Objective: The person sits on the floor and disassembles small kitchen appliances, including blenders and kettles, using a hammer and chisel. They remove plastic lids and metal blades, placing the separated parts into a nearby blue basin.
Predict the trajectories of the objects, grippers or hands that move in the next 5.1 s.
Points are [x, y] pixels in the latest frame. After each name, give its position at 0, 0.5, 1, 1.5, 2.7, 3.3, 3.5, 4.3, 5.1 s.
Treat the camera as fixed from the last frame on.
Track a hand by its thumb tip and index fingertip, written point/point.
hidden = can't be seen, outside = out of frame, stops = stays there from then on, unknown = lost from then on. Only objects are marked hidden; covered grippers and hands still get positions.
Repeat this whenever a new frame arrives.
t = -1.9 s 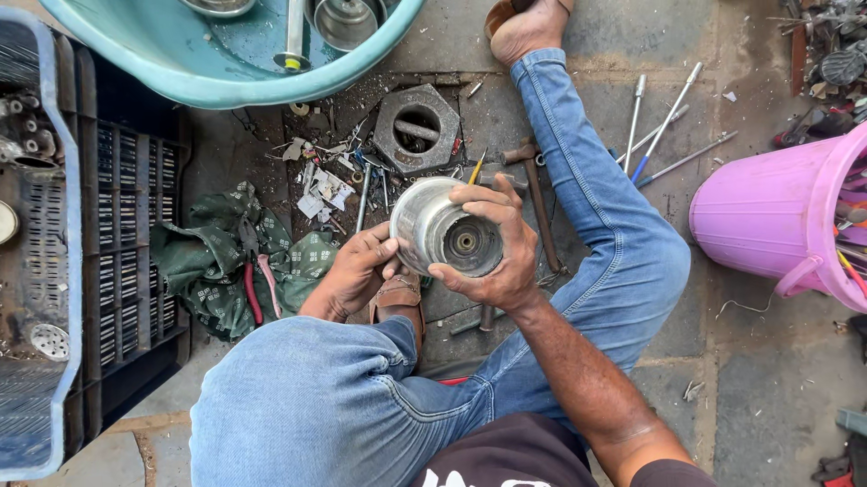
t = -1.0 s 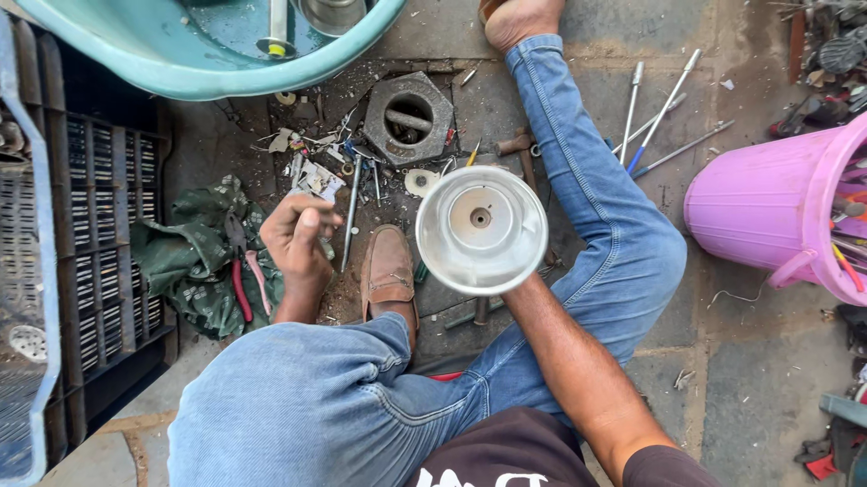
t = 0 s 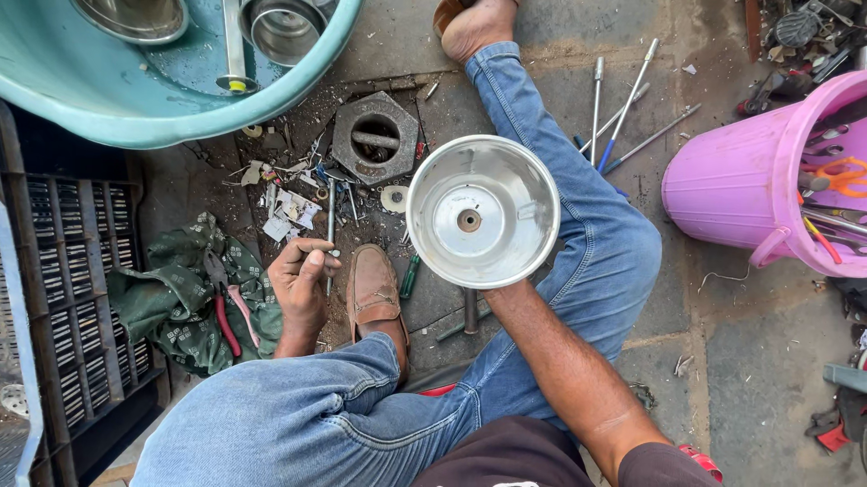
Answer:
steel jar without handle: [482, 211] [436, 186] hidden hidden hidden hidden hidden hidden hidden
steel blender jar with white handle: hidden hidden outside outside outside outside outside outside [364, 241]
black plastic jar collar: hidden hidden hidden hidden hidden hidden hidden outside [401, 237]
left hand: [317, 252]/[327, 246] [320, 249]/[331, 244] [314, 243]/[324, 240] [321, 237]/[327, 234] [250, 34]/outside outside outside outside [315, 195]/[314, 189]
right hand: [496, 193]/[456, 184] [486, 195]/[446, 184] outside [477, 188]/[472, 180] [463, 220]/[466, 205] [478, 229]/[481, 218] [471, 222]/[475, 211] [470, 217]/[474, 206] [407, 282]/[420, 195]

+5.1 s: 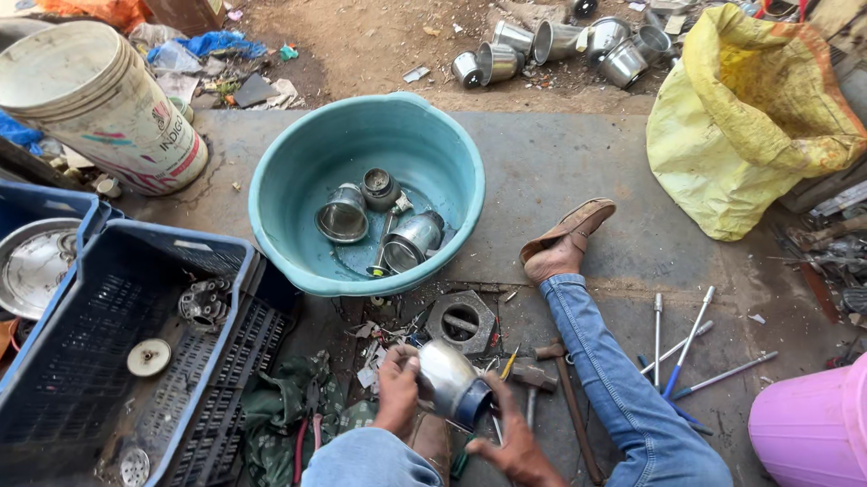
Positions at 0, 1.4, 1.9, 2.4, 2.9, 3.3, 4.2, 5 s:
steel blender jar with white handle: [448, 383] [462, 335] [458, 333] [448, 352] [434, 381] [426, 404] [422, 388] [448, 364]
black plastic jar collar: [473, 405] [463, 338] [458, 338] [416, 349] hidden hidden hidden [416, 367]
left hand: [416, 355]/[416, 351] [459, 365]/[448, 318] [467, 366]/[446, 313] [421, 367]/[420, 336] [391, 367]/[437, 364] [393, 372]/[437, 370] [393, 372]/[435, 377] [431, 364]/[422, 357]
right hand: [471, 441]/[494, 372] [481, 384]/[506, 348] [482, 379]/[495, 362] [528, 413]/[540, 384] [524, 435]/[534, 417] [517, 443]/[526, 427] [517, 448]/[525, 433] [516, 452]/[525, 436]

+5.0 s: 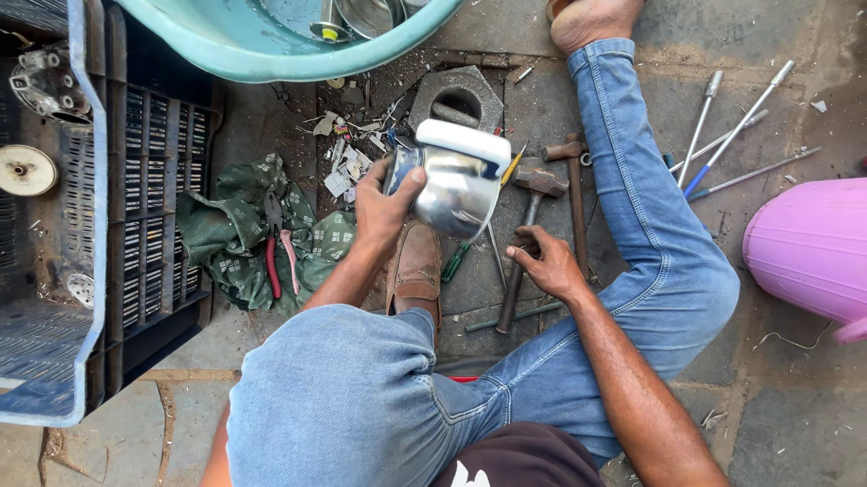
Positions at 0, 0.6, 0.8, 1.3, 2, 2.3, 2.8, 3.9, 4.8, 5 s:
steel blender jar with white handle: [451, 181] [449, 114] [457, 120] [462, 118] [458, 127] [466, 120] [469, 125] [467, 129] [463, 132] [460, 132]
heavy hammer with steel handle: [523, 241] [523, 241] [531, 250] [523, 256] [352, 295] [359, 326] [389, 269] [689, 358] [454, 297] [481, 299]
black plastic jar collar: [401, 172] [443, 116] [453, 125] [451, 126] [437, 136] [440, 132] [441, 142] [442, 144] outside outside
left hand: [422, 172]/[406, 155] [481, 125]/[423, 85] [470, 150]/[430, 86] [473, 165]/[440, 83] [476, 170]/[442, 87] [478, 164]/[447, 83] [481, 172]/[456, 86] [476, 176]/[446, 94] [474, 180]/[435, 98] [473, 180]/[432, 97]
right hand: [510, 250]/[519, 232] [513, 255]/[528, 238] [501, 268]/[530, 270] [514, 239]/[515, 238] [494, 216]/[502, 219] [565, 224]/[546, 226] [537, 213]/[543, 209] [632, 267]/[624, 235] [539, 262]/[534, 277] [511, 274]/[522, 288]

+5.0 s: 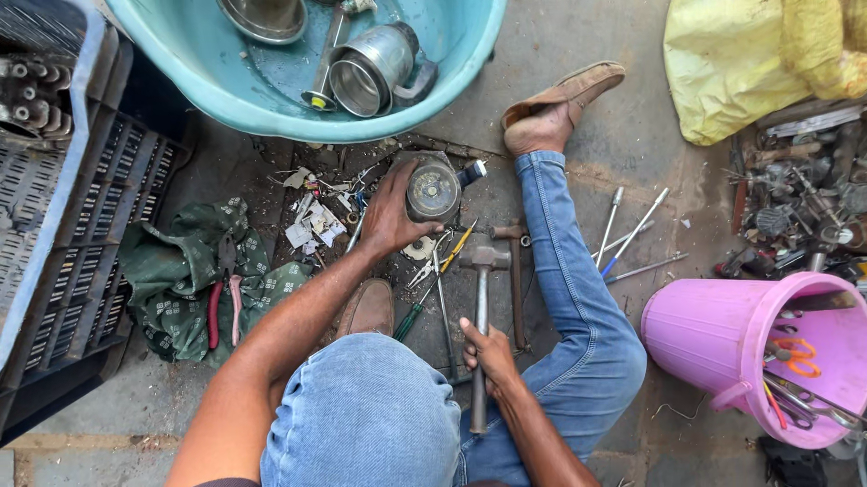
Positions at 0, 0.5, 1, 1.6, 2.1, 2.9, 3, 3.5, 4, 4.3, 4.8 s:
steel blender jar with white handle: [432, 189] [431, 189] [434, 192] [428, 191] [429, 183] [428, 179] [429, 179] [428, 181] [430, 186] [428, 193] [421, 226]
heavy hammer with steel handle: [482, 311] [523, 255] [503, 216] [462, 238] [471, 227] [476, 304] stops
dark round jar base plate: [432, 188] [431, 186] [437, 189] [428, 188] [429, 179] [426, 177] [427, 176] [425, 178] [424, 180] [412, 174] [372, 168]
left hand: [438, 232]/[412, 157] [437, 230]/[413, 155] [441, 228]/[420, 157] [437, 229]/[419, 156] [433, 222]/[409, 148] [433, 216]/[414, 160] [433, 217]/[414, 165] [425, 219]/[418, 167] [431, 212]/[419, 192] [425, 183]/[413, 172] [402, 185]/[354, 147]
right hand: [464, 321]/[472, 336] [531, 294]/[506, 302] [512, 243]/[513, 238] [481, 254]/[481, 257] [476, 245]/[469, 264] [477, 302]/[461, 323] [476, 302]/[459, 323] [471, 300]/[458, 322] [470, 300]/[457, 320] [468, 300]/[456, 321] [474, 299]/[464, 318]

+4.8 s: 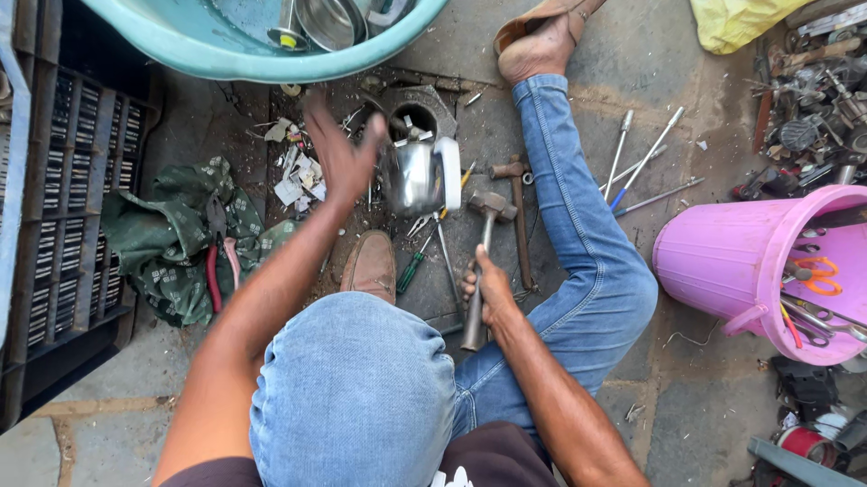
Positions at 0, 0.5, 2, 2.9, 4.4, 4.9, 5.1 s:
steel blender jar with white handle: [419, 177] [414, 204] [344, 175] [336, 172] [362, 157] stops
heavy hammer with steel handle: [484, 250] [484, 250] [478, 234] stops
blender blade assembly with brass bush: [412, 133] [412, 133] [432, 134] [478, 168] [448, 210] stops
dark round jar base plate: [363, 119] [335, 117] stops
left hand: [394, 134]/[339, 96] [407, 249]/[403, 235] [354, 182]/[294, 156] [356, 210]/[306, 148] [443, 227]/[444, 192] stops
right hand: [481, 249]/[472, 269] [479, 247]/[472, 267] [441, 133]/[439, 120] [502, 171]/[493, 163] [468, 207]/[461, 202] [447, 223]/[454, 206] [448, 223]/[455, 203]

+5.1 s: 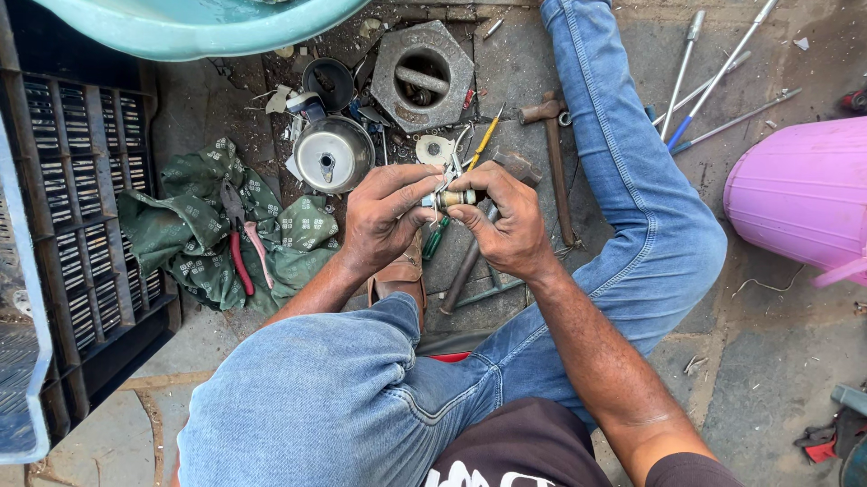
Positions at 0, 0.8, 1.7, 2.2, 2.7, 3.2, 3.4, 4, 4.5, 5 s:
blender blade assembly with brass bush: [450, 198] [452, 198] [448, 196] [447, 195] [443, 227] [453, 251] [449, 244] [446, 232] [444, 224] [445, 218]
left hand: [443, 219]/[441, 178] [445, 219]/[442, 179] [443, 218]/[437, 177] [441, 218]/[437, 177] [444, 244]/[438, 217] [444, 265]/[448, 236] [442, 261]/[443, 231] [439, 250]/[439, 222] [435, 224]/[439, 217] [430, 219]/[439, 217]
right hand: [448, 212]/[455, 188] [458, 209]/[465, 187] [468, 199]/[461, 179] [465, 195]/[460, 186] [464, 225]/[460, 223] [456, 263]/[464, 265] [459, 258]/[461, 253] [455, 244]/[458, 236] [450, 237]/[453, 221] [455, 225]/[459, 209]

